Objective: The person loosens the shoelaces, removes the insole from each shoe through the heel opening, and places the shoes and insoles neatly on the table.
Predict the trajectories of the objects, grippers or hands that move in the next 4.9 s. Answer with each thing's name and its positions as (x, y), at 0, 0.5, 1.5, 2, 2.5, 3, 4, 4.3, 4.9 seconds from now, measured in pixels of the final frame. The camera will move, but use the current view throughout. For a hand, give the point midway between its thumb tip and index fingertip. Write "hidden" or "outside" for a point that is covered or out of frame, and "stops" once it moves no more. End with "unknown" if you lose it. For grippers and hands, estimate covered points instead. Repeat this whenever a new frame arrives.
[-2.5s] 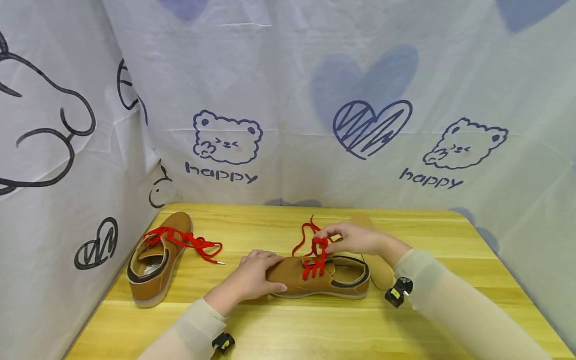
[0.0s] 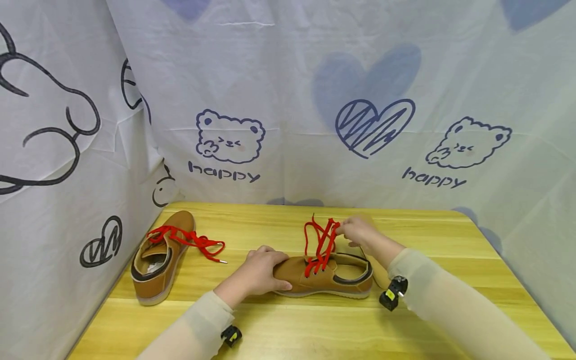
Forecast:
red shoelace: (320, 246) (318, 249) (315, 253) (320, 245) (335, 230) (332, 247) stops
right hand: (331, 231) (324, 242) (316, 252) (318, 219) (342, 178) (353, 190) (346, 248) (348, 256) (348, 259)

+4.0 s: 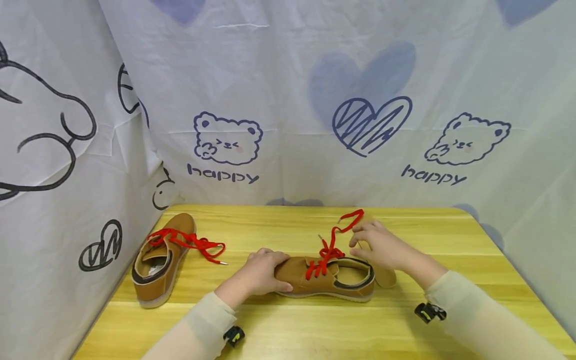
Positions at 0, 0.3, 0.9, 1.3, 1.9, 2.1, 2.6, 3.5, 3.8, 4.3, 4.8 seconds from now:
brown shoe with red laces: (325, 279) (325, 280) (325, 279) (325, 277) (325, 270) (325, 269) (324, 270) (318, 269) stops
left hand: (290, 267) (290, 267) (289, 266) (289, 262) (289, 246) (289, 246) (290, 249) (303, 250) (303, 251) (304, 249) (292, 255)
right hand: (345, 247) (348, 255) (348, 258) (349, 258) (350, 264) (346, 256) (341, 261) (331, 262) (329, 265) (327, 265) (339, 264)

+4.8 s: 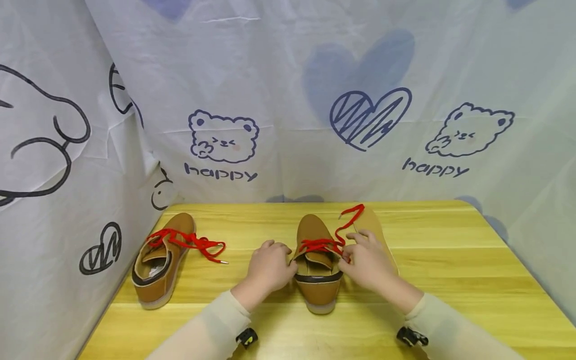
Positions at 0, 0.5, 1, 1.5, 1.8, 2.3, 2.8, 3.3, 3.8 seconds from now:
red shoelace: (328, 242) (328, 242) (317, 240) (315, 240) (318, 239) (320, 240) (317, 240) stops
left hand: (292, 253) (294, 251) (300, 247) (296, 245) (292, 244) (286, 247) (290, 248) (294, 228) (304, 219)
right hand: (340, 261) (336, 260) (324, 243) (325, 240) (333, 240) (339, 242) (331, 243) (330, 250) (329, 259)

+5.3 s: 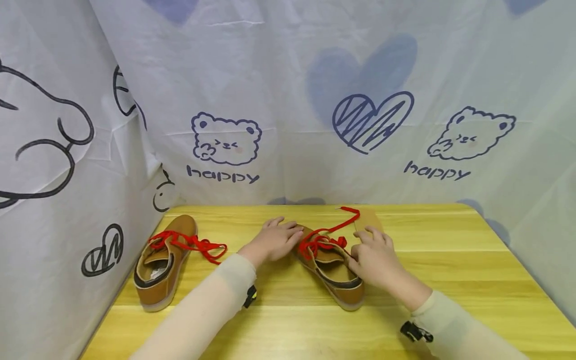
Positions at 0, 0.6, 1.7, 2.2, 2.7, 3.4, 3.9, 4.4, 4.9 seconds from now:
tan insole: hidden hidden (343, 260) (343, 260) (339, 260) (342, 256) (344, 250) (360, 241) (364, 248)
left hand: (301, 228) (298, 227) (284, 251) (291, 254) stops
right hand: (346, 259) (355, 259) (347, 241) (340, 247) (336, 250) (336, 254) (341, 238) (366, 231) (361, 238)

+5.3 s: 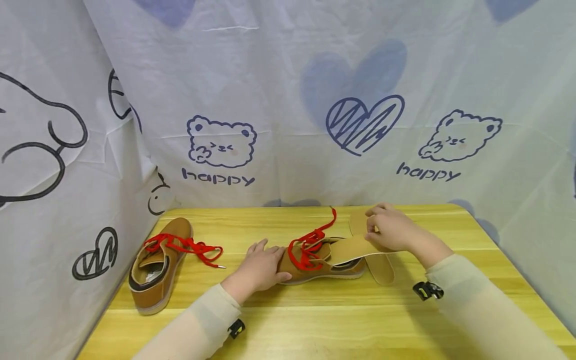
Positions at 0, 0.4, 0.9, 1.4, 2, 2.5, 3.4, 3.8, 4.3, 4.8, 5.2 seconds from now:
tan insole: (362, 247) (371, 245) (383, 244) (402, 237) (411, 239) (412, 245) (414, 250) stops
right hand: (363, 234) (366, 233) (362, 232) (387, 221) (407, 221) (411, 227) (417, 230) (405, 225) (387, 227) (372, 234) (362, 239)

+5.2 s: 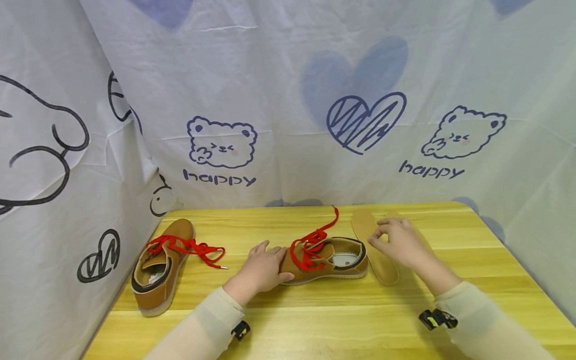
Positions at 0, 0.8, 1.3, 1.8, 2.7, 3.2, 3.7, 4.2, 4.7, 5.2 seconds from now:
brown shoe with red laces: (322, 261) (323, 260) (322, 261) (321, 261) (319, 261) (320, 263) (320, 264) (320, 263) (314, 265) (310, 264)
right hand: (365, 238) (357, 244) (357, 248) (356, 257) (347, 253) (342, 260) (336, 247) (333, 252) (324, 262) (319, 264)

